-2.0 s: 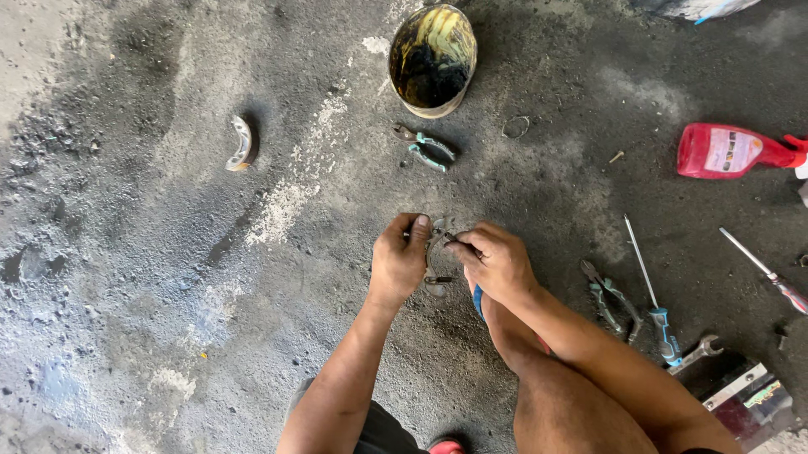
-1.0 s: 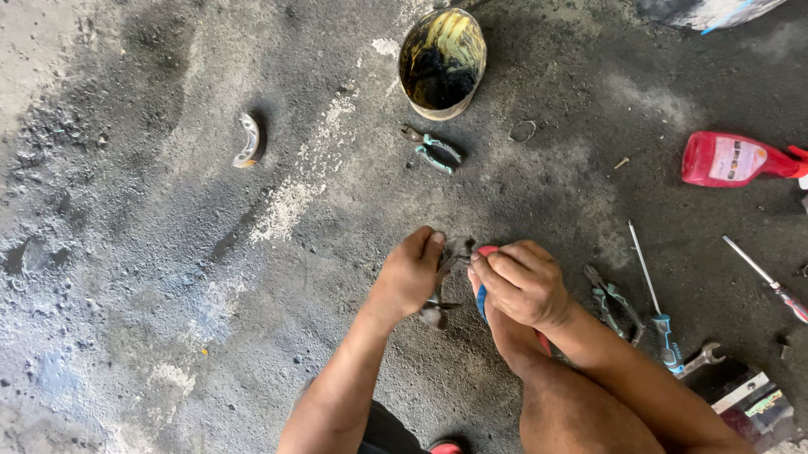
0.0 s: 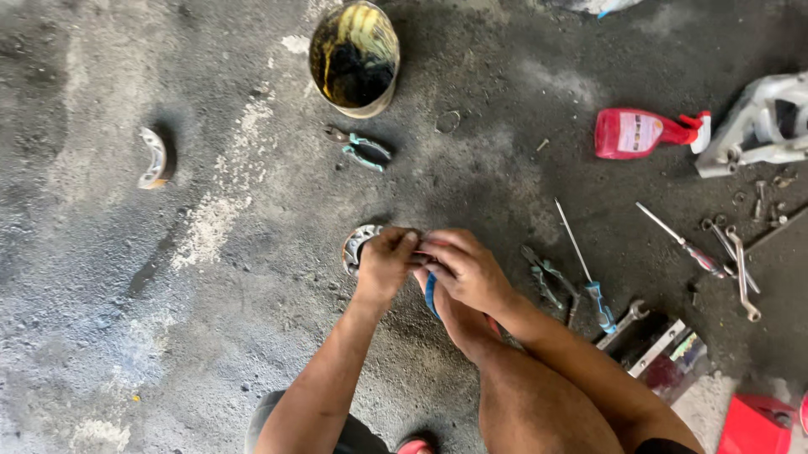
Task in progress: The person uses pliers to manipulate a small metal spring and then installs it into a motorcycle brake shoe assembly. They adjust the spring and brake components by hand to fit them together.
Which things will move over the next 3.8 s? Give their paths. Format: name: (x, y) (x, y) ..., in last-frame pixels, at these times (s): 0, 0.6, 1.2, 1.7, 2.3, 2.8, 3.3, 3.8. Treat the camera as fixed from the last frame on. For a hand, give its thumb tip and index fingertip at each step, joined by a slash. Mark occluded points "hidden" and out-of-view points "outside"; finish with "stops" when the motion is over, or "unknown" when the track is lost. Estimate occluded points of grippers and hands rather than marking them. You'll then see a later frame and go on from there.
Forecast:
pliers with long dark and teal handles: (549, 280) (512, 251) (458, 230) (460, 227) (459, 226) (457, 228) (460, 244) (460, 252)
small metal spring: (419, 256) (413, 249) (405, 240) (413, 234) (414, 231) (413, 232) (422, 244) (420, 247)
left hand: (417, 226)/(425, 227) (387, 230)/(393, 220) (393, 237)/(405, 229) (398, 232)/(411, 224) (400, 231)/(412, 221) (403, 233)/(415, 225) (424, 253)/(438, 248) (421, 257)/(433, 244)
right hand: (424, 259)/(424, 238) (504, 262)/(518, 250) (475, 231)/(472, 211) (478, 233)/(477, 220) (474, 233)/(479, 225) (469, 237)/(474, 228) (478, 263)/(480, 249) (464, 270)/(466, 258)

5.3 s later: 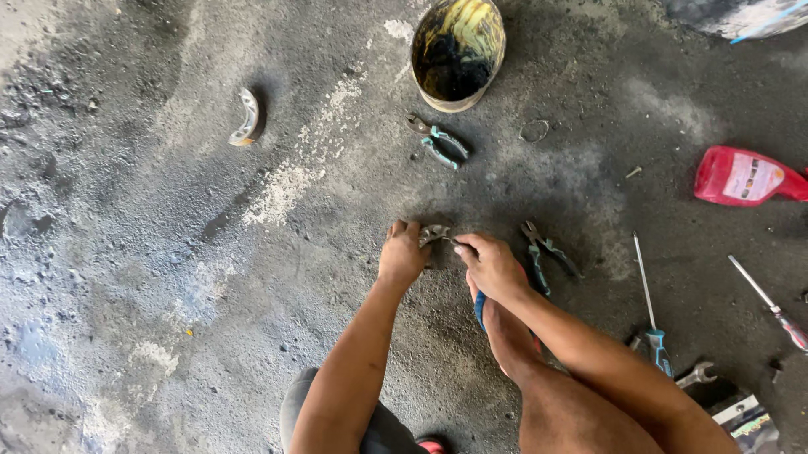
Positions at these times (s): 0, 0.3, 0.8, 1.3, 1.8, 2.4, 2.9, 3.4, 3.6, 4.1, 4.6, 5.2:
curved brake shoe with spring attached: (428, 236) (436, 236) (440, 239) (416, 247) (389, 251) (247, 294) (205, 359) (219, 310) (196, 309) (204, 316) (215, 334) (258, 291)
curved silver brake shoe: (250, 117) (250, 117) (250, 117) (250, 117) (250, 117) (250, 117) (250, 142) (387, 219) (399, 206) (452, 219) (441, 231) (441, 229)
small metal spring: (453, 240) (459, 236) (458, 238) (441, 232) (414, 229) (259, 270) (226, 328) (251, 270) (232, 267) (248, 278) (277, 285) (314, 244)
left hand: (437, 242)/(422, 212) (446, 244)/(430, 221) (450, 248)/(430, 228) (437, 232)/(426, 208) (404, 226)/(390, 215) (243, 275)/(237, 275) (209, 336)/(199, 335) (232, 277)/(220, 266) (207, 274)/(192, 256) (220, 281)/(199, 259) (250, 289)/(235, 259) (292, 255)/(268, 232)
right hand: (450, 243)/(450, 234) (453, 234)/(453, 224) (458, 246)/(453, 227) (442, 242)/(438, 227) (436, 240)/(438, 226) (211, 143)/(227, 117) (179, 143)/(183, 117) (319, 241)/(317, 209) (313, 243)/(309, 204) (384, 244)/(374, 203) (359, 272)/(351, 215) (366, 247)/(361, 200)

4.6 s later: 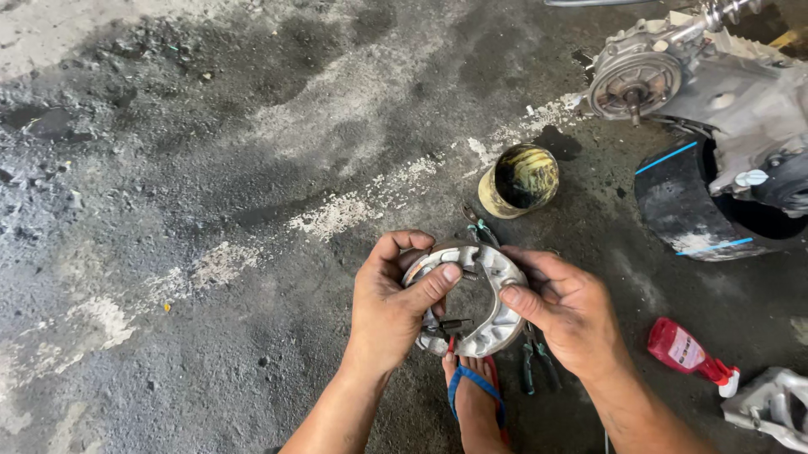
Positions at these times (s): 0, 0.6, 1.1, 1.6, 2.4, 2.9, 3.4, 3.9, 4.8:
curved brake shoe with spring attached: (423, 288) (446, 273) (445, 255) (438, 257) (454, 260) (453, 255) (447, 247) (452, 268) (443, 258)
curved silver brake shoe: (504, 303) (504, 300) (486, 285) (484, 283) (501, 259) (488, 254) (498, 256) (488, 267) (483, 276)
small metal spring: (468, 274) (489, 259) (478, 256) (472, 259) (487, 261) hidden hidden hidden hidden
left hand: (452, 267)/(432, 244) (472, 259)/(449, 238) (463, 259)/(430, 239) (459, 265)/(421, 250) (479, 267)/(436, 254) (470, 262)/(442, 235) (473, 257)/(444, 226) (473, 264)/(455, 238) (462, 272)/(447, 238)
right hand: (505, 293)/(501, 253) (518, 277)/(506, 247) (500, 278)/(508, 242) (494, 283)/(506, 246) (499, 290)/(531, 251) (483, 275)/(507, 241) (497, 276)/(523, 243) (498, 275)/(499, 237) (498, 266)/(501, 237)

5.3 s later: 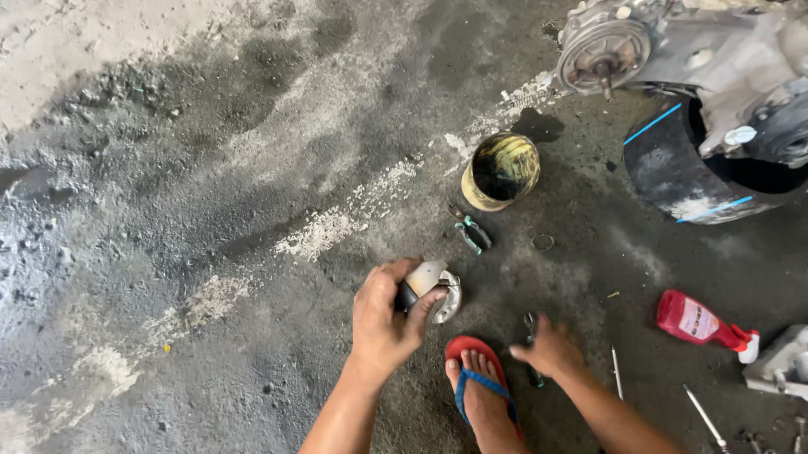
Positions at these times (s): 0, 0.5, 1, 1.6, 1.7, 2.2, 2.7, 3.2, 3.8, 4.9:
curved brake shoe with spring attached: (420, 282) (428, 279) (438, 269) (435, 267) (433, 264) (434, 277) (431, 278) (417, 269) (385, 269) (401, 266)
curved silver brake shoe: (451, 296) (451, 296) (451, 296) (451, 296) (451, 296) (451, 296) (451, 296) (451, 296) (450, 289) (445, 269)
pliers with long dark and teal handles: (534, 347) (526, 286) (506, 269) (488, 277) (483, 278) (472, 290) (455, 295) (460, 293) (524, 331) (524, 331)
left hand: (445, 290)/(417, 262) (455, 285)/(428, 263) (439, 276)/(434, 251) (435, 275)/(434, 250) (438, 269)/(431, 250) (434, 273)/(427, 264) (429, 279)/(427, 268) (428, 268)/(413, 252) (409, 277)/(384, 258) (418, 259)/(401, 238)
right hand: (498, 339)/(535, 291) (519, 305)/(532, 311) (526, 302)/(532, 265) (517, 309)/(523, 288) (508, 307)/(514, 286) (480, 306)/(484, 303) (470, 314)/(468, 319) (468, 309)/(477, 311) (424, 291)/(460, 277) (442, 275)/(449, 243)

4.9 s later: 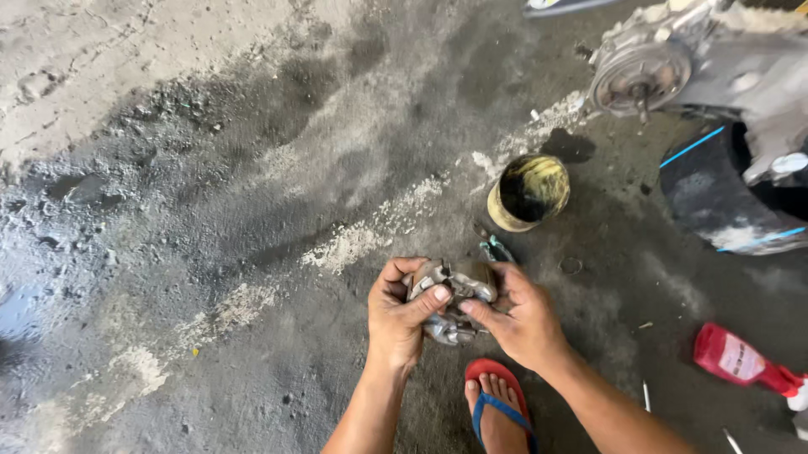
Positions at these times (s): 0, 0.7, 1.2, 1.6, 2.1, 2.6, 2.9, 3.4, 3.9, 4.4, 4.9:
curved brake shoe with spring attached: (427, 293) (430, 300) (464, 320) outside outside outside outside outside outside outside outside
curved silver brake shoe: (471, 296) (473, 290) (532, 340) hidden hidden outside outside outside outside outside outside
left hand: (444, 287)/(427, 264) (443, 274)/(434, 254) (490, 306)/(458, 281) outside/(508, 389) outside outside outside outside outside outside outside
right hand: (468, 302)/(475, 269) (471, 312)/(474, 280) (526, 365)/(550, 302) outside outside outside outside outside outside outside outside

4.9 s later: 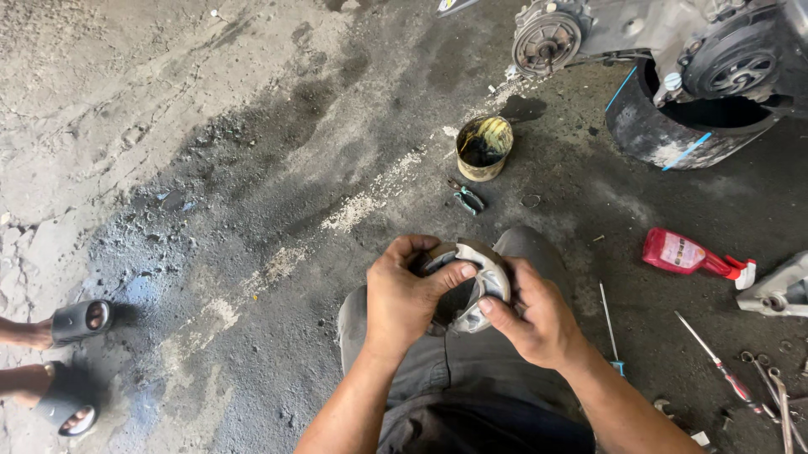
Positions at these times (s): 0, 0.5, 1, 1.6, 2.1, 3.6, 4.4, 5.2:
curved brake shoe with spring attached: (433, 261) (431, 264) (435, 261) (439, 273) (450, 278) (463, 303) (473, 292) (490, 241)
curved silver brake shoe: (489, 281) (485, 282) (475, 277) (474, 279) (499, 279) (536, 302) (548, 290) (594, 254)
small metal spring: hidden hidden hidden hidden hidden (499, 281) (511, 263) (538, 205)
left hand: (469, 269)/(438, 246) (462, 266)/(430, 246) (461, 271)/(435, 251) (455, 282)/(441, 253) (474, 288)/(445, 258) (475, 281)/(482, 247) (501, 270)/(498, 239) (521, 297)/(515, 321)
right hand: (483, 303)/(485, 272) (481, 308)/(481, 267) (463, 299)/(471, 273) (467, 291)/(466, 275) (486, 288)/(494, 274) (523, 282)/(511, 276) (547, 245)/(515, 251) (545, 291)/(616, 304)

